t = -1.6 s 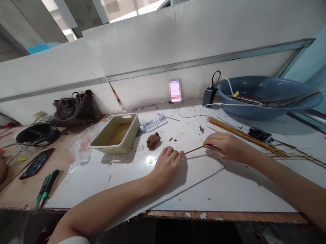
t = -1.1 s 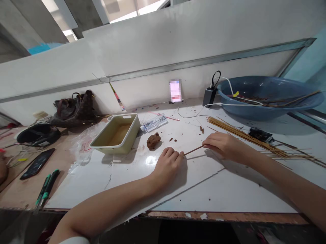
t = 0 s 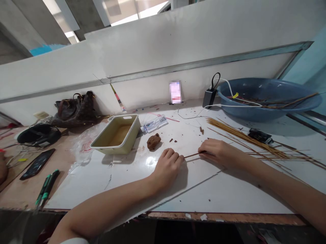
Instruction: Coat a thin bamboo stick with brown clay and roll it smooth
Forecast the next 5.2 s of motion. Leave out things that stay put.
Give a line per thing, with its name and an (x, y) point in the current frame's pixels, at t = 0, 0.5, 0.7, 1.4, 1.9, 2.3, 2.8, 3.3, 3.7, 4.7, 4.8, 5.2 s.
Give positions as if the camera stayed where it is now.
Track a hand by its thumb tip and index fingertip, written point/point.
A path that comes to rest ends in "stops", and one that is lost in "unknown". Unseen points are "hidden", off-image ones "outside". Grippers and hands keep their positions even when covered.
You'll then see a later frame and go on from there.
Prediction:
left hand: (178, 160)/(182, 162) (180, 160)/(183, 160) (179, 160)/(185, 156) (180, 159)/(185, 153) (184, 161)/(188, 150) (190, 170)/(189, 153) (189, 171)/(186, 153) (186, 170)/(181, 153) (185, 169)/(180, 151) (183, 170)/(176, 152) stops
right hand: (200, 155)/(199, 155) (201, 153)/(200, 155) (201, 152)/(200, 154) (202, 151)/(201, 153) (200, 150)/(199, 151) (195, 153)/(190, 150) (188, 173)/(185, 151) (188, 171)/(186, 148) (189, 170)/(187, 148) (189, 170)/(189, 149) stops

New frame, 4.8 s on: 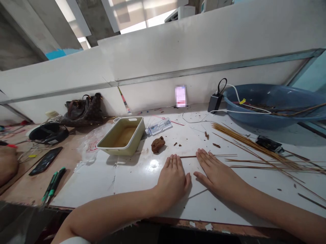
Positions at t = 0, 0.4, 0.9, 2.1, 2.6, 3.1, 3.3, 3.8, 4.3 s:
left hand: (187, 173)/(180, 155) (187, 175)/(179, 157) (185, 171)/(178, 154) (185, 174)/(178, 155) (191, 175)/(187, 157) (190, 174)/(183, 157) (192, 178)/(183, 159) (189, 176)/(179, 157) (190, 176)/(178, 156)

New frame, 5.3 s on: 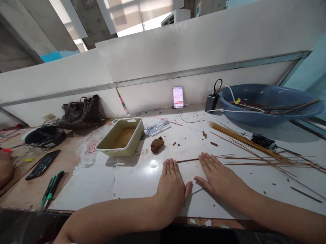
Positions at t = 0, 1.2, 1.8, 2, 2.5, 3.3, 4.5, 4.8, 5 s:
clay-coated bamboo stick: (196, 159) (196, 158) (194, 159) (194, 159) (198, 147) (199, 148) (208, 142) (203, 147) (199, 155)
left hand: (187, 177)/(176, 160) (183, 176)/(174, 160) (209, 213)/(212, 204) (203, 202)/(211, 197) (182, 149)/(173, 146) (186, 152)/(182, 154) (177, 152)/(173, 140) (183, 162)/(186, 150) (196, 183)/(196, 162)
right hand: (195, 176)/(197, 155) (195, 172)/(199, 155) (196, 158)/(193, 159) (198, 156)/(194, 159) (208, 143)/(205, 139) (209, 144)/(205, 139) (212, 138)/(209, 135) (207, 147)/(203, 141) (200, 155)/(193, 151)

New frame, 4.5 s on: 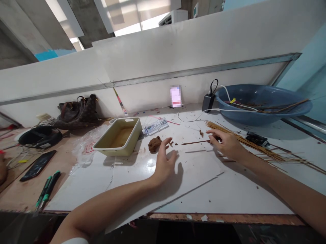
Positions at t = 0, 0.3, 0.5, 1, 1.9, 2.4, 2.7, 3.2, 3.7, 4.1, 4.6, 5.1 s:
clay-coated bamboo stick: (205, 141) (199, 146) (195, 153) (192, 155) (192, 155) (191, 156) (191, 159) stops
left hand: (174, 151)/(171, 139) (181, 160)/(183, 148) (192, 180)/(193, 160) (191, 178)/(187, 158) (190, 177)/(184, 157) (189, 177)/(181, 157) (191, 182)/(182, 161) (190, 181)/(182, 161) (191, 183)/(181, 162) (190, 183)/(181, 162) (192, 186)/(184, 163) (192, 187)/(185, 163)
right hand: (209, 136)/(205, 134) (203, 145)/(199, 140) (196, 153)/(190, 150) (191, 168)/(182, 154) (189, 175)/(184, 155) (190, 175)/(184, 154) (191, 173)/(184, 156) (192, 172)/(185, 157) (193, 172)/(187, 159) (192, 171)/(187, 158) (192, 176)/(186, 156) (191, 177)/(187, 158)

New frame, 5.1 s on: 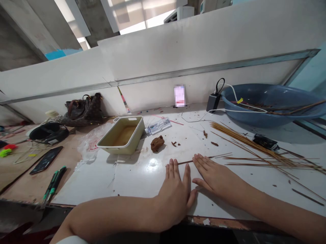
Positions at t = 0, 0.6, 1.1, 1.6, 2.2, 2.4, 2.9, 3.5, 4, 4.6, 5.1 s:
clay-coated bamboo stick: (195, 161) (194, 162) (194, 161) (198, 159) (198, 158) (195, 156) (189, 156) (188, 155) (189, 155) (190, 156) (190, 157)
left hand: (194, 189)/(188, 165) (194, 189)/(189, 163) (191, 186)/(180, 162) (198, 193)/(187, 167) (198, 194)/(189, 167) (194, 184)/(184, 161) (189, 175)/(181, 156) (188, 172)/(179, 155) (186, 169)/(175, 155) (189, 173)/(182, 156) (186, 172)/(178, 157)
right hand: (194, 179)/(189, 159) (195, 176)/(190, 160) (194, 177)/(191, 159) (208, 156)/(199, 151) (211, 149)/(212, 152) (210, 149)/(211, 153) (192, 167)/(187, 152) (186, 170)/(184, 153) (188, 171)/(184, 152) (188, 174)/(182, 156) (189, 175)/(184, 155)

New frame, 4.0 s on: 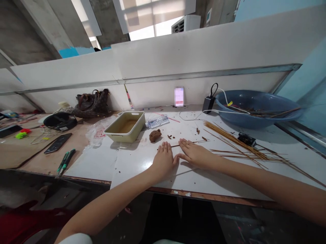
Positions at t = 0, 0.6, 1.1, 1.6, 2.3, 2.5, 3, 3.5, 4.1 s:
left hand: (177, 155)/(169, 145) (179, 159)/(175, 146) (176, 158)/(172, 146) (175, 161)/(169, 150) (171, 157)/(165, 148) (171, 159)/(166, 150) (170, 160)/(165, 150) (169, 159)/(162, 149) (168, 164)/(163, 153)
right hand: (178, 157)/(177, 143) (178, 159)/(175, 146) (179, 160)/(177, 145) (182, 163)/(180, 147) (181, 159)/(182, 145) (182, 162)/(181, 146) (182, 162)/(183, 146) (182, 157)/(182, 143) (186, 165)/(185, 148)

